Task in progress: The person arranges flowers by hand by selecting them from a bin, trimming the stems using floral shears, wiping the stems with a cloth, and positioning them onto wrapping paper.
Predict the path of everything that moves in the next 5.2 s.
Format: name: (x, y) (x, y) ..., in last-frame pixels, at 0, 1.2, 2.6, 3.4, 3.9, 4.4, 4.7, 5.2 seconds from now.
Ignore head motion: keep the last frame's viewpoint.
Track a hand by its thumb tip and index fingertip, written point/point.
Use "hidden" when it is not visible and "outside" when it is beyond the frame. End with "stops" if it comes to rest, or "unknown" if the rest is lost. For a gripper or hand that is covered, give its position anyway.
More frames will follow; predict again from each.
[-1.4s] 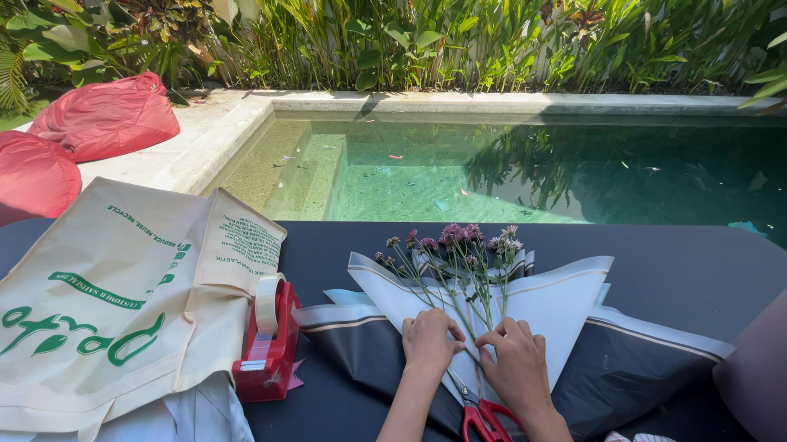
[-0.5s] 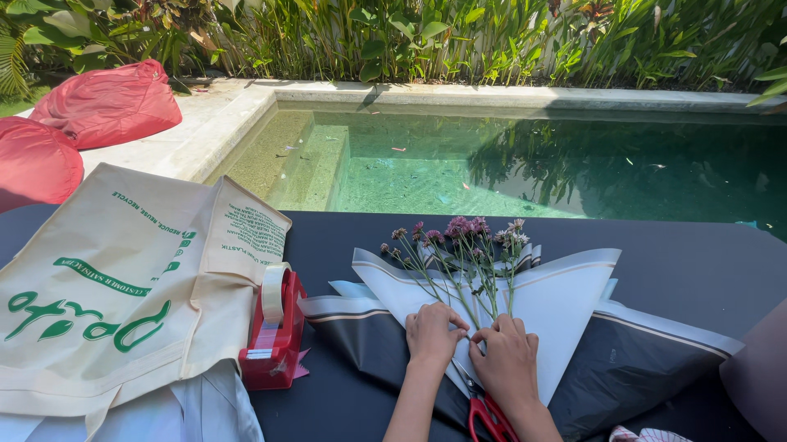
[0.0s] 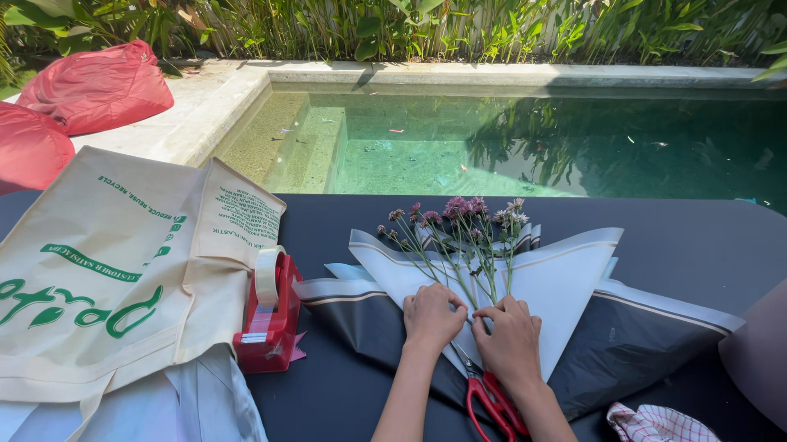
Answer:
red-handled scissors: (486, 394) (486, 394) (477, 398) (485, 412) stops
left hand: (461, 306)/(462, 314) (459, 311)/(462, 312) (470, 327)/(474, 322) (486, 337)/(498, 339) (503, 345)/(496, 345) (497, 347)/(497, 339) (441, 334)/(448, 326) (261, 377)/(251, 343)
right hand: (479, 319)/(475, 318) (488, 325)/(477, 332) (466, 428)/(488, 393) (534, 371)/(509, 351) (531, 369)/(507, 352) (530, 373)/(504, 347) (491, 346)/(473, 334) (288, 319)/(280, 330)

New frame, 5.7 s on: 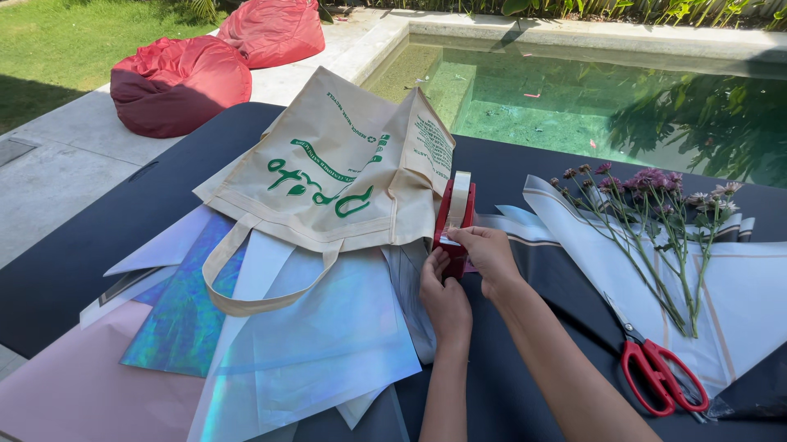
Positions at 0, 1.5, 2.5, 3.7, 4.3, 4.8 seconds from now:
left hand: (451, 288)/(439, 249) (729, 288)/(732, 293) (678, 286)/(684, 269) (678, 284)/(685, 272) (680, 292)/(678, 266) (674, 292)/(672, 266)
right hand: (449, 233)/(446, 240) (724, 301)/(714, 301) (690, 251)/(685, 259) (684, 259)/(700, 250) (690, 255)/(696, 255) (701, 259)/(700, 256)

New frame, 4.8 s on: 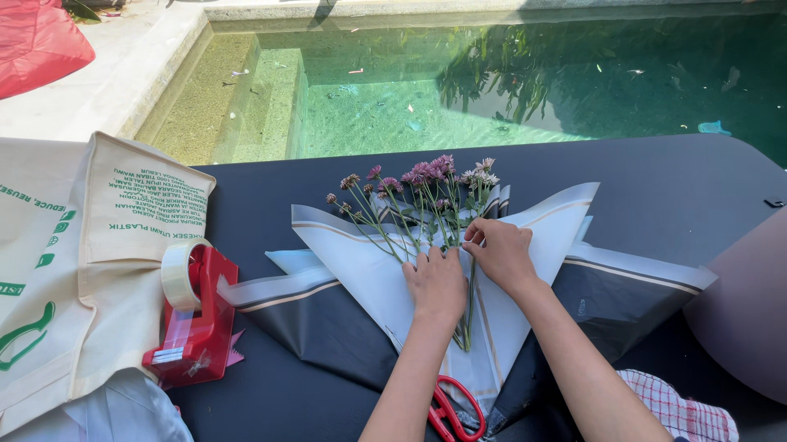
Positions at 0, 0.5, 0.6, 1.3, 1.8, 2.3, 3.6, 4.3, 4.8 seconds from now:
red-handled scissors: (449, 405) (449, 405) (449, 405) (449, 405) (449, 405) (449, 405) (400, 415) outside outside
left hand: (460, 280)/(453, 254) (460, 279)/(452, 247) (457, 274)/(452, 243) (451, 268)/(453, 244) (443, 275)/(452, 245) (439, 271)/(450, 245) (367, 339)/(371, 317) outside outside
right hand: (467, 245)/(466, 242) (473, 249)/(467, 247) (472, 250)/(465, 247) (492, 267)/(466, 257) (485, 271)/(468, 251) (492, 277)/(463, 251) outside/(415, 389) outside outside

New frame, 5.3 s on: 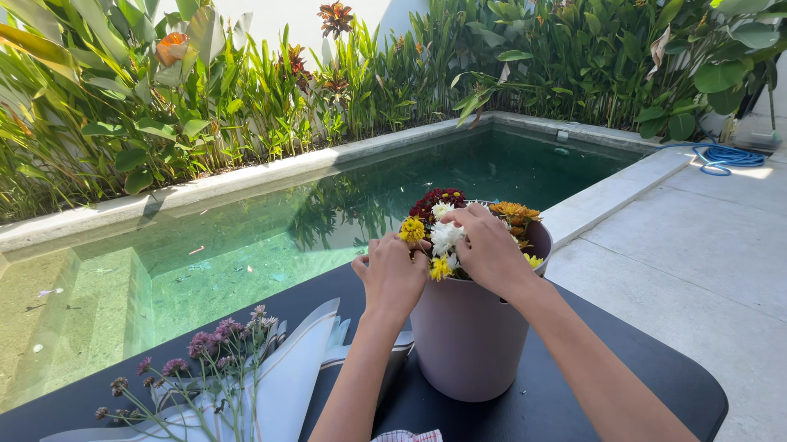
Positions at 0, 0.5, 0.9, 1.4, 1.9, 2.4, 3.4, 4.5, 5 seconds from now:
dark red chrysanthemum spray: (433, 203) (440, 208) (436, 213) (441, 215) (421, 187) (446, 190) (348, 328) outside outside
left hand: (418, 254)/(419, 255) (420, 233)/(410, 202) (430, 251)/(427, 231) (433, 238)/(438, 229) (415, 199)/(411, 189) (442, 212)/(447, 200) (376, 337)/(345, 287) outside outside
right hand: (463, 240)/(445, 220) (465, 230)/(462, 232) (474, 238)/(462, 229) (475, 234)/(469, 214) (475, 232)/(484, 223) (441, 242)/(464, 230) (375, 290)/(365, 280) outside outside

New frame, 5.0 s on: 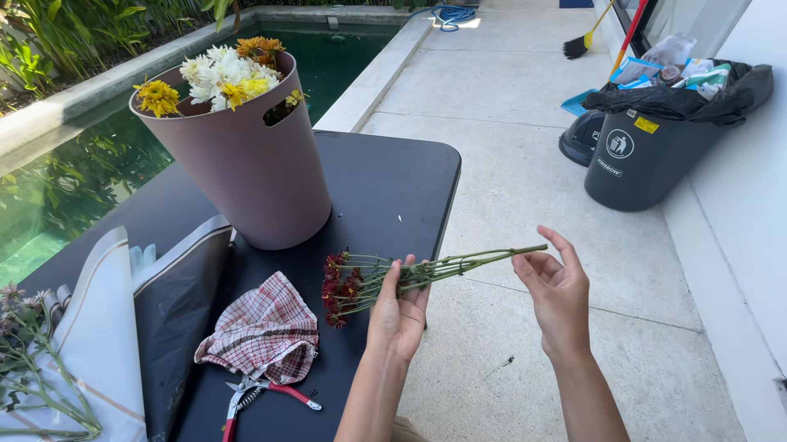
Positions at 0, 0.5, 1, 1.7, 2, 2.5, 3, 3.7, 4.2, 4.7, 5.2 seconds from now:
dark red chrysanthemum spray: (412, 275) (402, 287) (406, 290) (407, 287) (412, 285) (414, 274) (391, 289) (170, 360) outside (161, 372) (394, 281)
red-handled pruning shears: (255, 390) (255, 390) (255, 390) (255, 390) (255, 390) (255, 390) (255, 390) (255, 390) (235, 420) (365, 339) (556, 323)
left hand: (397, 266)/(399, 265) (402, 280)/(399, 274) (404, 280)/(399, 275) (405, 278)/(401, 273) (411, 275)/(408, 267) (423, 272)/(418, 275) (411, 276)/(405, 273) (192, 326)/(186, 330) (99, 406)/(88, 409) (183, 338)/(173, 342) (419, 267)/(408, 266)
right hand: (514, 259)/(538, 227) (538, 281)/(528, 264) (540, 290)/(553, 276) (533, 286)/(541, 270) (538, 283)/(531, 276) (533, 294)/(533, 286) (523, 293)/(516, 277) (332, 362)/(321, 368) outside/(266, 400) (377, 349)/(341, 324) (550, 325)/(531, 312)

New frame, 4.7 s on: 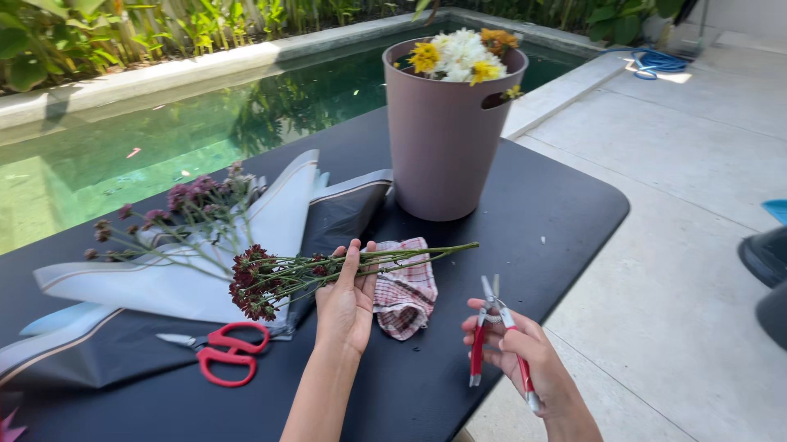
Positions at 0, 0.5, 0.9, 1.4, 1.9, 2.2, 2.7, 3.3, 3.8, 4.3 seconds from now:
dark red chrysanthemum spray: (330, 268) (541, 290) (528, 294) (527, 295) (526, 294) (526, 295) (525, 292) (318, 259) (296, 266) (372, 240)
red-handled pruning shears: (497, 327) (727, 422) (687, 410) (692, 408) (689, 411) (689, 411) (678, 410) (403, 357) (361, 375) (361, 375)
red and white checkered cloth: (403, 287) (403, 287) (403, 287) (403, 287) (403, 287) (403, 287) (403, 287) (403, 287) (387, 274) (443, 360)
left hand: (355, 250)/(343, 250) (574, 289)/(559, 284) (559, 293)/(546, 287) (560, 293)/(546, 287) (561, 295)/(545, 288) (559, 295)/(544, 288) (557, 293)/(542, 285) (347, 241)/(335, 241) (323, 248)/(315, 248) (420, 279)/(425, 262)
right hand: (500, 343)/(469, 305) (702, 421)/(677, 397) (660, 407)/(644, 393) (670, 408)/(653, 391) (671, 411)/(654, 393) (671, 411)/(655, 393) (664, 407)/(647, 385) (389, 367)/(406, 343) (387, 307)/(390, 285) (443, 379)/(432, 332)

